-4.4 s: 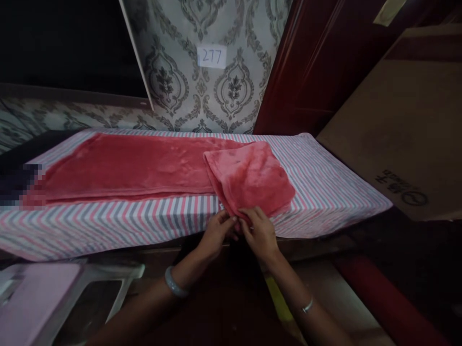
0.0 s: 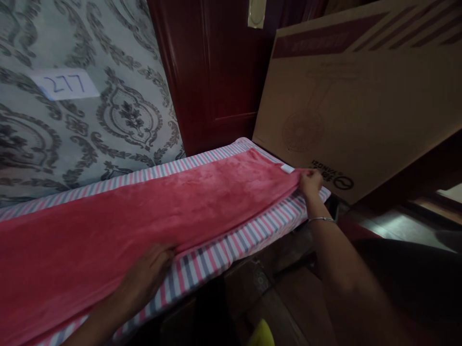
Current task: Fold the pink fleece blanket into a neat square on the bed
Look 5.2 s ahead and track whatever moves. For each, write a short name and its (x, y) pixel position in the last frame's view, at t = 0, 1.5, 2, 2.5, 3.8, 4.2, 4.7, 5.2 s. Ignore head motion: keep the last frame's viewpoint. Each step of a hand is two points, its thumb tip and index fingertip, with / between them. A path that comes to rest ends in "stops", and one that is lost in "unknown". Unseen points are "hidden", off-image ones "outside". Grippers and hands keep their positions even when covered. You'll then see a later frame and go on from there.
pink fleece blanket: (61, 252) (109, 215) (139, 197) (166, 184) (138, 190) (84, 218) (89, 228) (107, 216)
left hand: (167, 260)/(176, 255) (243, 216)/(249, 208) (235, 151)/(232, 156) (246, 137)/(245, 138) (226, 163)/(226, 158) (182, 168)/(181, 171) (180, 168)/(178, 173) (194, 164)/(191, 171)
right hand: (304, 175)/(303, 173) (274, 182)/(274, 184) (275, 182)/(277, 179) (273, 182)/(278, 175) (273, 183)/(280, 177) (273, 184)/(279, 178) (274, 185)/(279, 180) (263, 159)/(266, 164)

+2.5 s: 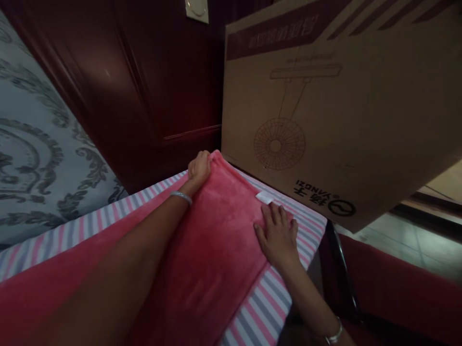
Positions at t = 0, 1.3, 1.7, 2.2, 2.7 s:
pink fleece blanket: (51, 288) outside hidden outside outside
left hand: (212, 161)/(211, 161) (188, 203)/(188, 193) (111, 228)/(115, 229) (108, 227)/(109, 232) (136, 213)/(135, 223)
right hand: (258, 223)/(262, 208) (258, 224)/(264, 210) (258, 226)/(264, 213) (259, 227)/(264, 215) (238, 187)/(244, 191)

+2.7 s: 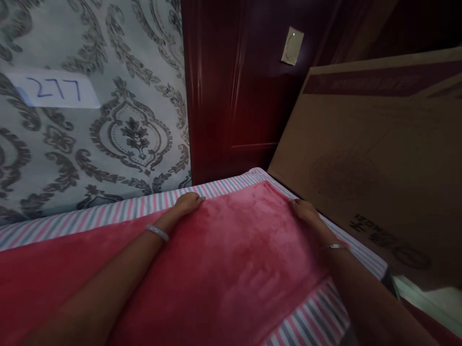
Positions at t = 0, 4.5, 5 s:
pink fleece blanket: (61, 279) outside (133, 319)
left hand: (203, 198)/(198, 205) outside unknown

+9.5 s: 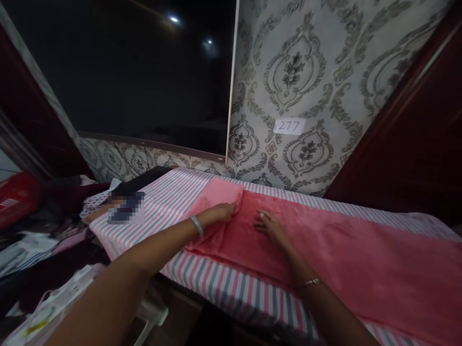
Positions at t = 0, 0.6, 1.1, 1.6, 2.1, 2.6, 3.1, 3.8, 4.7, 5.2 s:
pink fleece blanket: (303, 248) (299, 240) (295, 240) (311, 243) (312, 246) (315, 252) (314, 253) (310, 250) (309, 254) (307, 247)
left hand: (232, 215)/(239, 205) (216, 241)/(226, 221) (212, 241)/(226, 227) (243, 253)/(254, 243) (237, 235)/(243, 227) (225, 234)/(222, 217) (217, 232)/(218, 220) (200, 248)/(205, 237) (194, 235)/(199, 234) (191, 244)/(198, 242)
right hand: (260, 213)/(256, 210) (239, 198)/(242, 192) (240, 193)/(241, 182) unknown

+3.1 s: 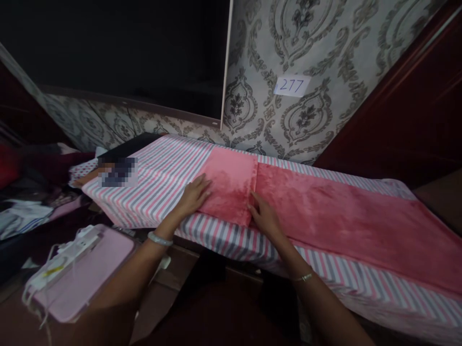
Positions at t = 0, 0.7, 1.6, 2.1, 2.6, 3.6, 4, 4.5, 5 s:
pink fleece blanket: (296, 207) (293, 203) (292, 205) (291, 202) (291, 203) (285, 200) (279, 200) (277, 194) (279, 192)
left hand: (211, 193)/(211, 183) (195, 206)/(199, 197) (188, 196)/(193, 195) (186, 204)/(193, 203) (227, 214)/(235, 208) (232, 191)/(238, 191) (256, 166)/(257, 158) (255, 165)/(258, 166) (283, 175)/(286, 170)
right hand: (249, 205)/(249, 191) (246, 216)/(240, 204) (248, 196)/(244, 193) (248, 220)/(240, 217) (247, 219)/(239, 213) (238, 223)/(234, 204) (234, 227)/(230, 206) (237, 223)/(234, 207) outside

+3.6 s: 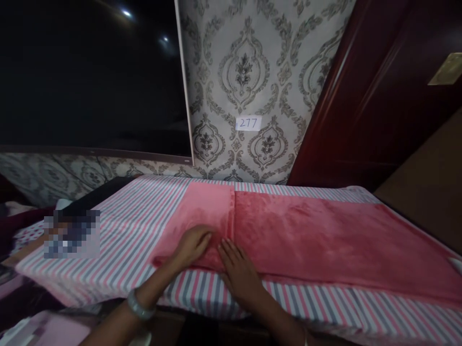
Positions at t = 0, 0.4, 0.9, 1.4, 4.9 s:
pink fleece blanket: (267, 234) (263, 232) (260, 225) (262, 222) (246, 233)
left hand: (211, 234)/(217, 231) (235, 198)/(235, 189) (234, 197)/(238, 196) (262, 203)/(264, 198) unknown
right hand: (223, 272)/(216, 248) (219, 279)/(211, 253) (219, 274)/(215, 254) (447, 261)/(448, 247) (369, 284)/(363, 280)

